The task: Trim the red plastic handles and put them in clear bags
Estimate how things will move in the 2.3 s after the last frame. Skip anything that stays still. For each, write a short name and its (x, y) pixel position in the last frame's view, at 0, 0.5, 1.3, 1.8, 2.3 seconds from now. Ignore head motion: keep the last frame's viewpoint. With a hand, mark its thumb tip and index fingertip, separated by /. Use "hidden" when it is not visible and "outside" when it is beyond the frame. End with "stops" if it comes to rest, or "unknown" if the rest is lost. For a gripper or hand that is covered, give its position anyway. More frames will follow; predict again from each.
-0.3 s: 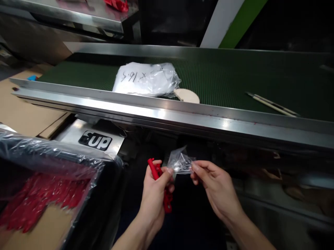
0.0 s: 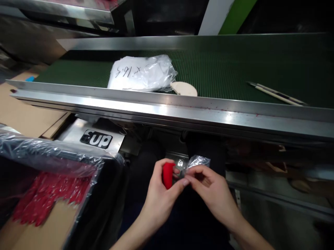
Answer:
red plastic handle: (168, 175) (171, 166) (210, 154) (197, 166) (181, 159)
small clear plastic bag: (195, 165) (184, 163) (182, 168) (184, 167) (172, 154)
left hand: (185, 179)/(173, 165) (172, 169)/(172, 153) (173, 153)/(171, 157) (175, 153)/(178, 156) (170, 166)/(175, 166)
right hand: (187, 177)/(187, 177) (194, 177)/(187, 173) (228, 174)/(223, 164) (215, 187)/(206, 175) (195, 179)/(188, 168)

